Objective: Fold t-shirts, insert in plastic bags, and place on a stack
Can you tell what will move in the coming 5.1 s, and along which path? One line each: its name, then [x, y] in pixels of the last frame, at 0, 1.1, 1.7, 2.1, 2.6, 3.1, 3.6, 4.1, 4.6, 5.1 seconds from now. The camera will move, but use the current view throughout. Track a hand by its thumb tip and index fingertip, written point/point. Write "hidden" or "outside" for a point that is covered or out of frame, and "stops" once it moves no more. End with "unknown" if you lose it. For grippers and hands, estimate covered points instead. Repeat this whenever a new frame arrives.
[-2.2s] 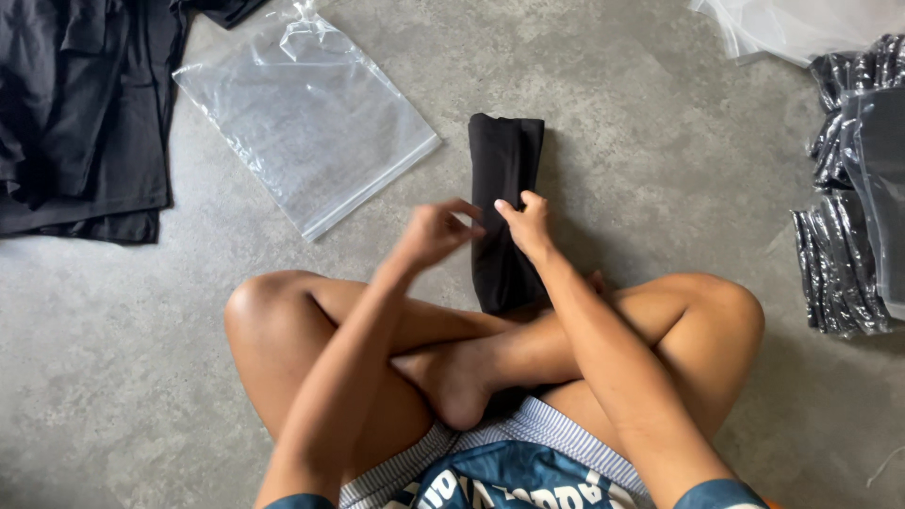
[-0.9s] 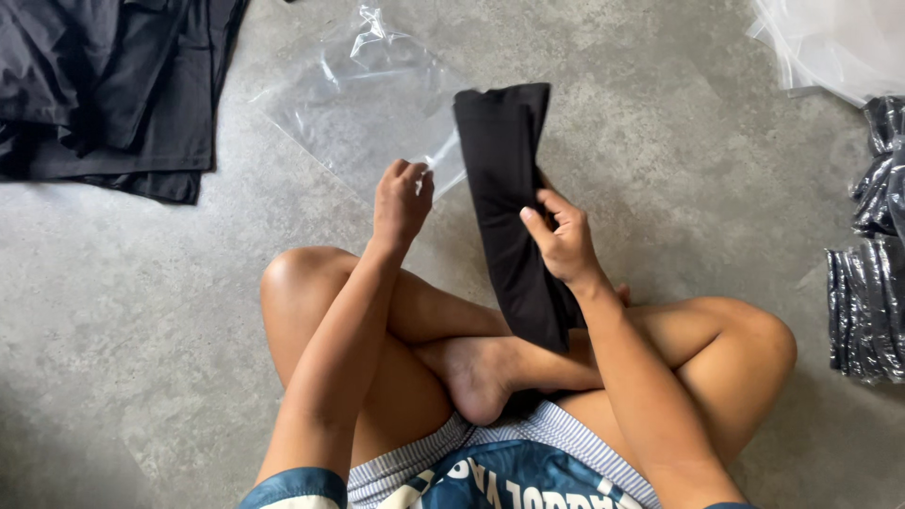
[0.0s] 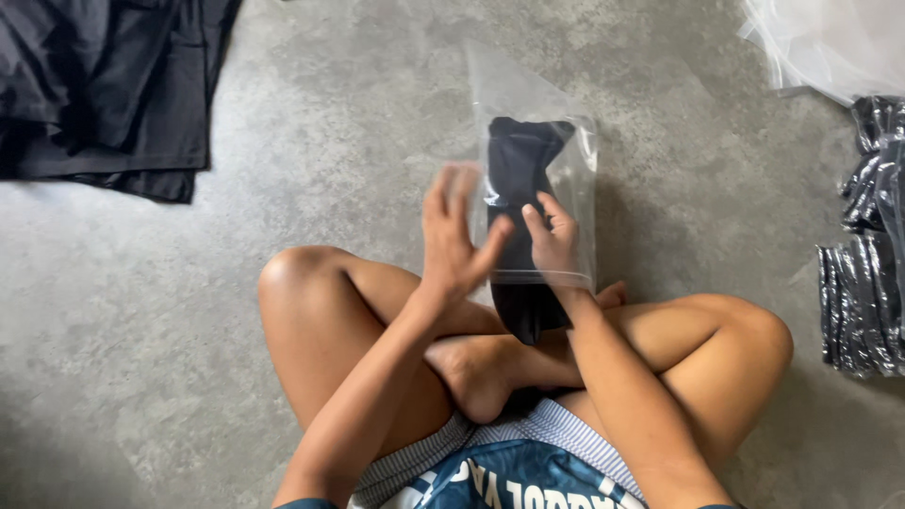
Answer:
folded black t-shirt with yellow lettering: [523, 226] [531, 191] [540, 195] [545, 188] [541, 176] [536, 169] [530, 161] [529, 172] [549, 168] [531, 168]
clear plastic zip bag: [534, 177] [535, 190] [542, 190] [547, 175] [544, 150] [539, 144] [536, 137] [541, 170] [559, 174] [535, 167]
left hand: [520, 227]/[488, 182] [554, 336]/[550, 316] [510, 235]/[514, 209] [544, 213]/[534, 158] [544, 135]/[538, 99] [538, 123]/[529, 90] [537, 123]/[522, 75] [491, 266]/[490, 218] [507, 260]/[497, 218] [528, 293]/[534, 245]
right hand: [528, 206]/[536, 192] [554, 206]/[556, 187] [557, 216]/[566, 198] [541, 217]/[574, 199] [538, 214]/[571, 194] [532, 209]/[567, 186] [533, 201]/[565, 178] [525, 205]/[554, 180] [523, 229]/[538, 200] [585, 146]/[588, 132]

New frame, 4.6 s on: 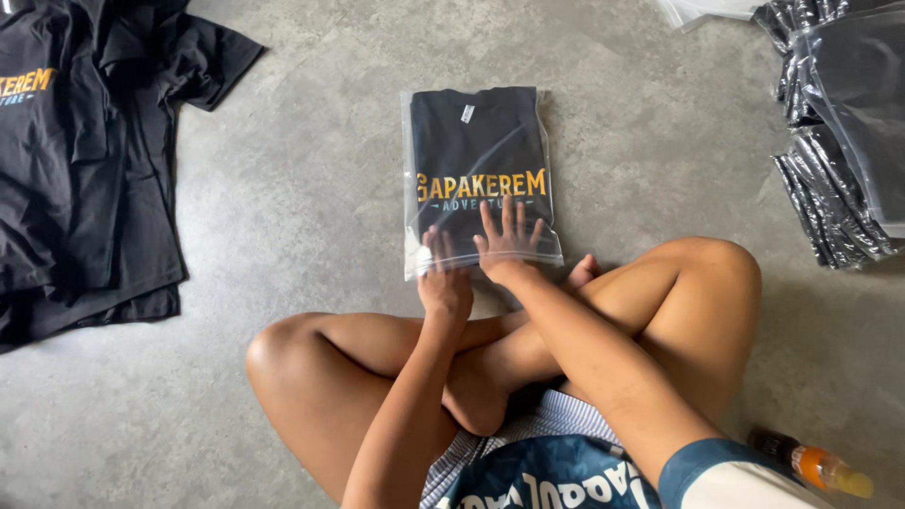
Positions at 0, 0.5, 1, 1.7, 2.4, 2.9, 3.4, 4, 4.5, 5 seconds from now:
folded black t-shirt with yellow lettering: [479, 175] [464, 181] [470, 181] [470, 180] [461, 168] [439, 160] [443, 163] stops
clear plastic zip bag: [479, 181] [463, 185] [470, 188] [470, 186] [461, 171] [441, 164] [444, 167] stops
left hand: [471, 271]/[448, 236] [502, 295]/[490, 249] [504, 292]/[488, 253] [507, 309]/[493, 251] [409, 262]/[361, 231] [403, 254]/[332, 239] [407, 265]/[333, 239] [399, 263]/[331, 239] [377, 262]/[335, 236] [374, 265]/[333, 240]
right hand: [477, 238]/[482, 207] [505, 145]/[503, 132] [532, 97]/[543, 93] [496, 149]/[510, 128] [499, 272]/[524, 235] [447, 270]/[430, 253] [439, 275]/[418, 258] [447, 273]/[417, 254] [517, 245]/[499, 227] [549, 232]/[539, 217]

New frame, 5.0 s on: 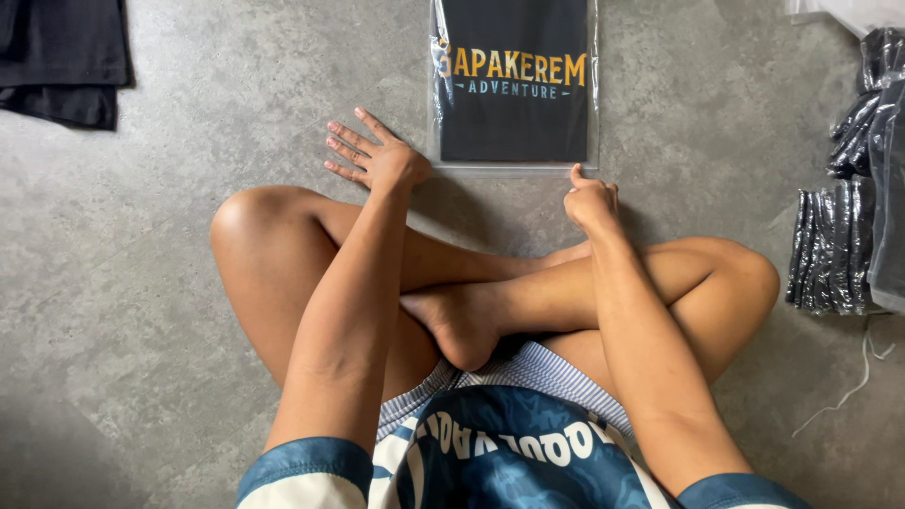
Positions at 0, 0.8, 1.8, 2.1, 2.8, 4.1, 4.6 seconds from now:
folded black t-shirt with yellow lettering: [513, 62] [517, 46] [765, 150] outside outside outside outside
clear plastic zip bag: [513, 68] [516, 52] [764, 151] outside outside outside outside
left hand: [394, 158]/[355, 110] [436, 162]/[406, 151] [626, 154]/[614, 143] outside/[808, 42] [749, 320]/[740, 321] [634, 150]/[612, 101] [538, 174]/[555, 136]
right hand: [576, 187]/[571, 167] [576, 170]/[588, 171] [856, 165]/[870, 140] unknown

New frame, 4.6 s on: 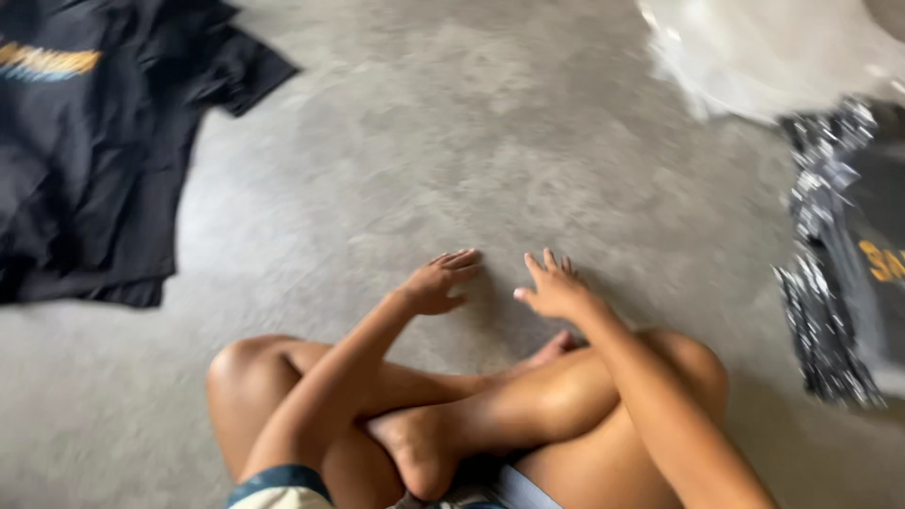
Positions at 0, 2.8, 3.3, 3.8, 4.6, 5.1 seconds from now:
black t-shirt with round back print: [57, 127] [489, 449] [428, 217] [448, 200] [410, 263] [381, 381]
left hand: [467, 296]/[477, 261] [283, 488]/[269, 492] [237, 153]/[189, 138] [421, 286]/[398, 242] [255, 278]/[262, 279] [199, 338]/[198, 338]
right hand: [517, 293]/[527, 258] [883, 324]/[874, 298] [593, 119]/[679, 53] [557, 262]/[589, 252] [610, 269]/[600, 267] [579, 332]/[593, 280]

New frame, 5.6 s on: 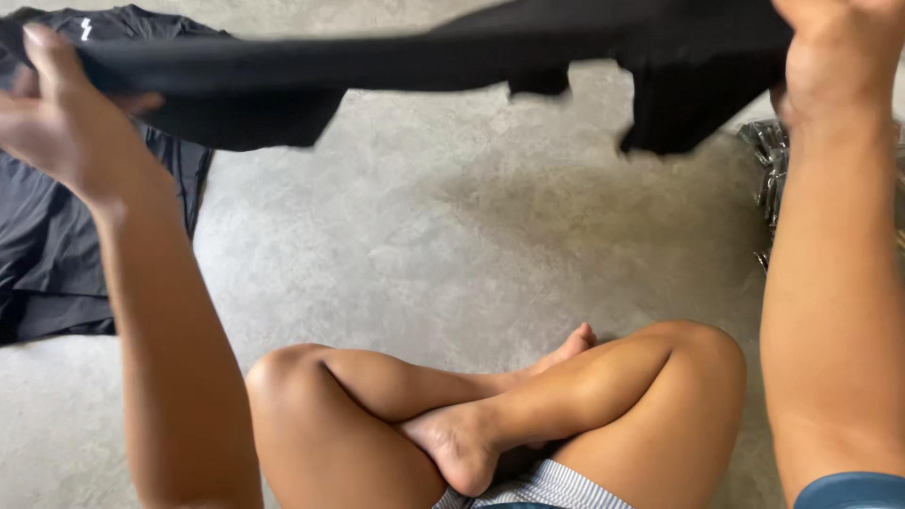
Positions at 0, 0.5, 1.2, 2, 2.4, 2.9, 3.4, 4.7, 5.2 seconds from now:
black t-shirt with round back print: [438, 59] [450, 173] [455, 224] [446, 208] [438, 195] [443, 205] [460, 222] stops
left hand: [45, 47]/[41, 57] [323, 279]/[299, 285] [309, 321]/[298, 317] [306, 291]/[305, 294] [314, 272]/[294, 273] [308, 293]/[298, 288] [314, 313]/[283, 314] [527, 204]/[524, 187] [539, 245]/[545, 244]

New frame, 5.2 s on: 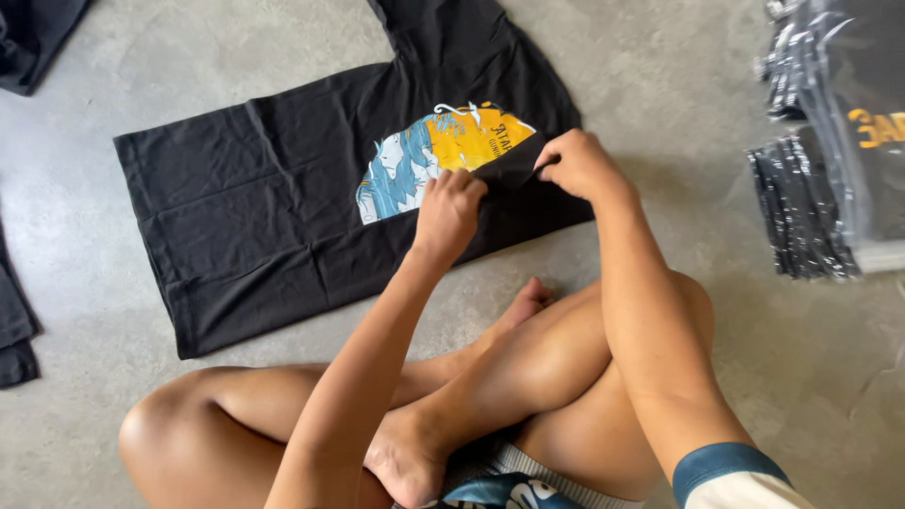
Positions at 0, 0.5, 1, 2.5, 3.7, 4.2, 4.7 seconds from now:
black t-shirt with round back print: [361, 187] [367, 195] [365, 188] [378, 198] [373, 220] [385, 233] [381, 225]
left hand: [474, 196]/[481, 194] [439, 241]/[437, 231] [476, 249]/[471, 202] [264, 291]/[189, 269] [169, 237]/[177, 227] [185, 257]/[188, 245] [232, 258]/[209, 225]
right hand: [543, 175]/[535, 166] [564, 170]/[552, 157] [494, 203]/[518, 158] [542, 182]/[588, 140] [554, 140]/[525, 132] [518, 217]/[512, 212] [521, 246]/[530, 203]

